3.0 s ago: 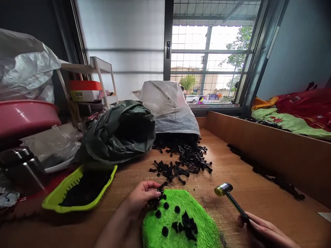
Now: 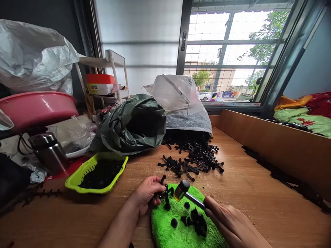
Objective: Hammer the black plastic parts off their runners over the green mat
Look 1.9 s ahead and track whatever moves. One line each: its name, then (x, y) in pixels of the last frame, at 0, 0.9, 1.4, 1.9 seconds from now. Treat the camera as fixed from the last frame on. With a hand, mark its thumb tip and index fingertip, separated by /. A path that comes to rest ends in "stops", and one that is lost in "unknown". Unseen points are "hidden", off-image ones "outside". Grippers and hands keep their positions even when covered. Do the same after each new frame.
small mallet with yellow and black head: (194, 200) (185, 202) (186, 203) (199, 196)
right hand: (210, 211)/(204, 215) (200, 211)/(203, 221) (202, 216)/(204, 225) (208, 210)/(203, 213)

